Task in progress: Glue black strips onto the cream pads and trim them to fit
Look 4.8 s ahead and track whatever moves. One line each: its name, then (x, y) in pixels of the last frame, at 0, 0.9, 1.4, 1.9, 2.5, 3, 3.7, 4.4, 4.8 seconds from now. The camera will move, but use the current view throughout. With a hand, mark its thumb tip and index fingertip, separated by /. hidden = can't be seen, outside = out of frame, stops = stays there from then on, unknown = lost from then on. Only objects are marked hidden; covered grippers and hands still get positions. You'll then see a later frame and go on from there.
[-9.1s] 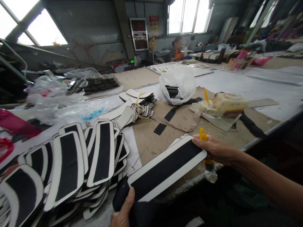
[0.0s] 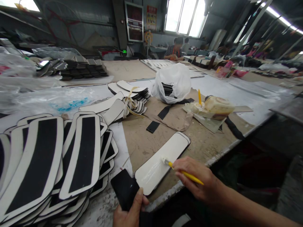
yellow-handled glue brush: (184, 172) (184, 161) (183, 183) (172, 187) (156, 191) (187, 208) (213, 198) (163, 161) (156, 157)
single black strip: hidden hidden hidden hidden hidden (164, 191) (160, 186) (156, 183) (158, 169)
bunch of black strips: (125, 189) (127, 191) (128, 191) (116, 211) (134, 221) outside outside (121, 206) (124, 195)
left hand: (146, 186)/(146, 204) (144, 187)/(147, 203) (146, 187)/(148, 202) (126, 202)/(133, 212) (151, 225)/outside outside outside (135, 191)/(137, 186) (140, 181)/(140, 177)
right hand: (184, 171)/(177, 168) (180, 161)/(177, 159) (181, 181)/(175, 178) unknown

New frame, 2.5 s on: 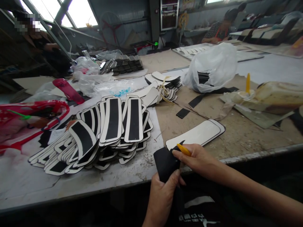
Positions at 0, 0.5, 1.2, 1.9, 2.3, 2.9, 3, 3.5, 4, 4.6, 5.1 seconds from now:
yellow-handled glue brush: (185, 150) (211, 158) (240, 165) (191, 134) (184, 134) (205, 131) (212, 129) (183, 134) (194, 137) (214, 125) (211, 125)
single black strip: hidden (191, 150) (187, 149) (184, 148) (185, 142) (211, 140) (210, 138) (187, 143) (189, 146) (189, 142) (187, 144)
bunch of black strips: (166, 164) (159, 172) (164, 174) (156, 156) (158, 152) (158, 150) (159, 149) (156, 148) stops
left hand: (179, 169)/(182, 184) (175, 183)/(172, 173) (180, 180)/(177, 176) (167, 150)/(167, 149) (171, 145)/(169, 145) (171, 146)/(165, 146) (171, 146)/(166, 144) (167, 145)/(168, 154) (171, 146)/(168, 146) (171, 146)/(167, 151) (169, 153)/(166, 156)
right hand: (173, 152)/(180, 163) (195, 153)/(194, 160) (225, 170)/(208, 156) (183, 143)/(188, 146) (180, 140)/(184, 143) (200, 136)/(204, 138) (207, 134)/(212, 138) (180, 140)/(184, 143) (193, 142)/(197, 143) (207, 127)/(212, 129) (205, 129)/(211, 129)

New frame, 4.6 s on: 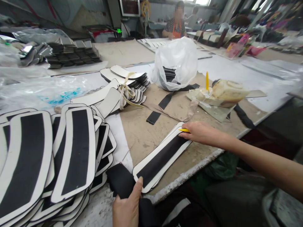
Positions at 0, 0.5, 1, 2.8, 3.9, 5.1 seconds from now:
yellow-handled glue brush: (186, 131) (183, 130) (189, 126) hidden (220, 164) (214, 169)
cream pad: (162, 158) (162, 158) (162, 158) (171, 175) (174, 180) (172, 180)
single black strip: (162, 159) (162, 159) (164, 157) (171, 172) (173, 176) (172, 177)
bunch of black strips: (122, 182) (121, 180) (121, 180) (111, 210) (112, 204) (110, 202)
left hand: (141, 175)/(138, 180) (141, 182)/(137, 183) (138, 178)/(136, 182) (122, 196)/(126, 187) (122, 193)/(124, 188) (121, 196)/(120, 184)
right hand: (180, 134)/(184, 135) (178, 135)/(183, 134) (183, 128)/(189, 131) unknown

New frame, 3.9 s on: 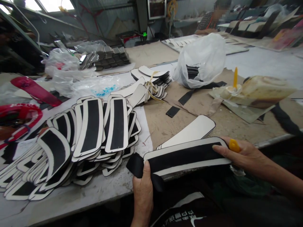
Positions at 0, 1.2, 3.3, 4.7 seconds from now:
yellow-handled glue brush: (235, 153) (229, 157) (227, 137) (225, 130)
cream pad: (187, 157) (186, 157) (178, 148) (177, 143)
single black strip: (187, 156) (186, 157) (178, 148) (177, 143)
bunch of black strips: (137, 166) (136, 164) (139, 157) (140, 156)
left hand: (145, 160)/(145, 160) (144, 161)/(143, 156) (151, 154)/(146, 152) (148, 151)/(146, 149)
right hand: (213, 147)/(217, 153) (211, 143)/(211, 148) (208, 132)/(212, 136) (207, 125)/(213, 129)

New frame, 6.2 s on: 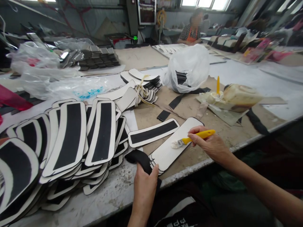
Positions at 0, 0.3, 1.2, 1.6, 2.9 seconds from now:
yellow-handled glue brush: (194, 137) (205, 131) (199, 143) (186, 154) (206, 142)
right hand: (190, 135)/(189, 136) (200, 129)/(199, 129) (192, 144)/(187, 142) (182, 153)/(181, 154) (201, 142)/(195, 139)

